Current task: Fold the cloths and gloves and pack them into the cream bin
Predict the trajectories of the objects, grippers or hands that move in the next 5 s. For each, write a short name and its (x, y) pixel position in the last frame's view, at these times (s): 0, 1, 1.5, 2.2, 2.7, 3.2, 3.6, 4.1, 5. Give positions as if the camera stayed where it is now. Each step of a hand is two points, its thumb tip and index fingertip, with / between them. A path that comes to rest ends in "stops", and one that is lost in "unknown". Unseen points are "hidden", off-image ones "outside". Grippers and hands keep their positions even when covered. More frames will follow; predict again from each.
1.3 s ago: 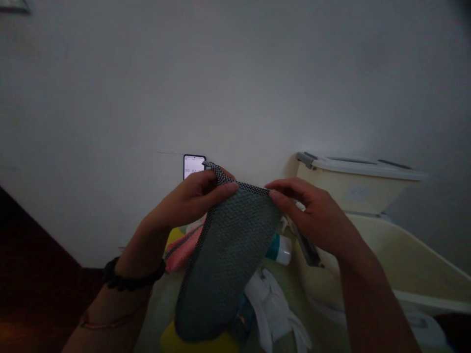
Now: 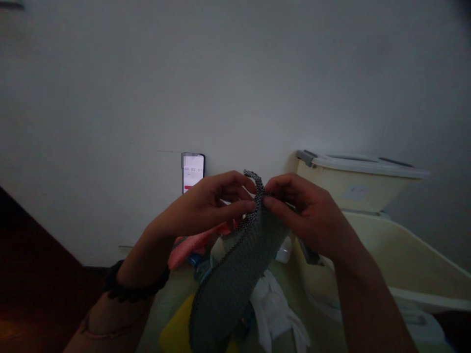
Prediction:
green textured cloth with checkered trim: (237, 267) (241, 253) (277, 222) (283, 202) (294, 200) (309, 210) (292, 209) (304, 184) (291, 211)
left hand: (256, 209)/(257, 198) (252, 223)/(260, 214) (239, 237)/(239, 238) (230, 179)/(237, 196) (240, 188)/(250, 195) (245, 242)/(259, 219) (247, 254)/(254, 239) (231, 197)/(228, 196) (270, 214)/(270, 200)
right hand: (265, 202)/(263, 195) (271, 201)/(272, 200) (312, 177)/(313, 177) (342, 159)/(339, 163) (356, 155)/(354, 158) (373, 152)/(373, 160) (364, 154)/(363, 161) (381, 154)/(383, 161) (285, 175)/(290, 175)

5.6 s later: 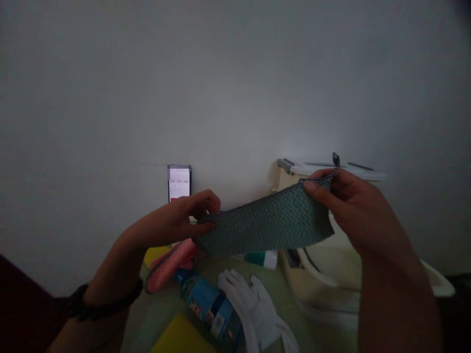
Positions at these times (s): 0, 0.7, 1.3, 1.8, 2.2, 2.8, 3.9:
green textured cloth with checkered trim: (266, 224) (220, 240) (228, 246) (232, 257) (240, 259) (238, 262) (236, 267)
left hand: (214, 227)/(215, 219) (189, 188)/(185, 187) (218, 210)/(220, 209) (227, 224)/(222, 214) (221, 225)/(218, 222) (224, 227)/(219, 225) (228, 228)/(223, 225)
right hand: (303, 186)/(305, 183) (287, 245)/(280, 246) (248, 270)/(242, 210) (249, 237)/(246, 230) (245, 243)/(248, 232) (246, 231)/(237, 233) (239, 237)/(241, 236)

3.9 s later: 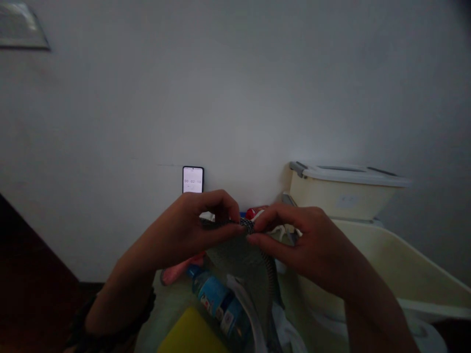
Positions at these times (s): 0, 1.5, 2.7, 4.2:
green textured cloth with checkered trim: (249, 267) (249, 247) (246, 219) (249, 236)
left hand: (241, 229)/(237, 226) (230, 195)/(221, 180) (224, 188)/(214, 171) (233, 227)/(236, 222)
right hand: (252, 238)/(254, 237) (261, 219)/(263, 214) (271, 201)/(267, 186) (275, 223)/(265, 210)

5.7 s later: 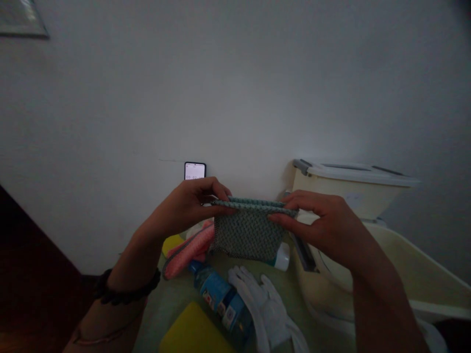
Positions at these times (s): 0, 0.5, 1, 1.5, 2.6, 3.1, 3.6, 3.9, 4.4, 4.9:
green textured cloth with checkered trim: (249, 228) (254, 223) (254, 224) (250, 224) (255, 236) (260, 242) (252, 251) (240, 243) (237, 231) (250, 231)
left hand: (232, 214)/(226, 206) (227, 206)/(230, 206) (229, 211)/(226, 205) (229, 212)/(226, 200) (249, 232)/(242, 218) (245, 240)/(238, 238) (243, 230)/(241, 226) (230, 220)/(228, 210) (219, 203)/(222, 197) (230, 218)/(237, 209)
right hand: (273, 218)/(281, 222) (283, 212)/(281, 215) (283, 213)/(279, 212) (277, 211)/(281, 216) (271, 208)/(272, 205) (267, 214)/(268, 209) (259, 225)/(259, 221) (259, 234)/(260, 221) (266, 220)/(281, 233) (265, 219)/(277, 217)

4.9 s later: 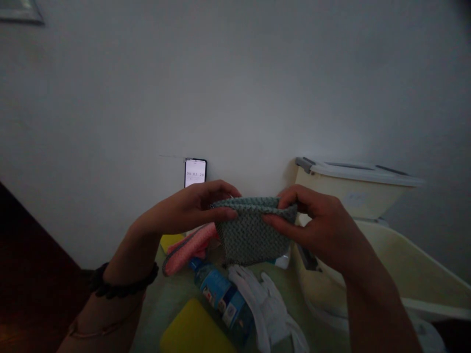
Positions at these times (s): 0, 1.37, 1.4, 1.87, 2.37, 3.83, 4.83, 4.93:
green textured cloth with checkered trim: (252, 229) (241, 230) (240, 226) (245, 231) (247, 208) (253, 215) (246, 215) (245, 224)
left hand: (233, 216)/(239, 207) (234, 208)/(233, 212) (232, 208)/(233, 211) (232, 200)/(233, 200) (225, 198)/(227, 174) (213, 189)/(216, 204) (235, 225)/(241, 210) (233, 236)/(239, 224)
right hand: (268, 217)/(280, 216) (254, 227)/(257, 223) (256, 225)/(259, 225) (258, 226)/(261, 213) (268, 205)/(264, 195) (288, 199)/(279, 204) (264, 216)/(257, 208) (261, 226)/(254, 221)

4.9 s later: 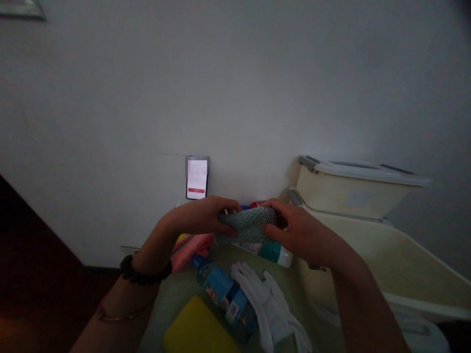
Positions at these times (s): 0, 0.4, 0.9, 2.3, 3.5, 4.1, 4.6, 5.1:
green textured cloth with checkered trim: (248, 224) (244, 224) (261, 209) (255, 228) (250, 194) (233, 188) (243, 199) (263, 174)
left hand: (236, 235)/(242, 223) (245, 236)/(244, 227) (251, 237)/(255, 199) (250, 215)/(254, 214) (240, 196)/(231, 181) (219, 171)/(214, 169) (233, 180)/(227, 173) (259, 173)/(255, 175)
right hand: (264, 226)/(258, 220) (258, 228)/(257, 219) (271, 192)/(284, 190) (263, 202)/(264, 193) (273, 190)/(276, 176) (252, 191)/(248, 186) (249, 209)/(245, 206) (282, 201)/(269, 176)

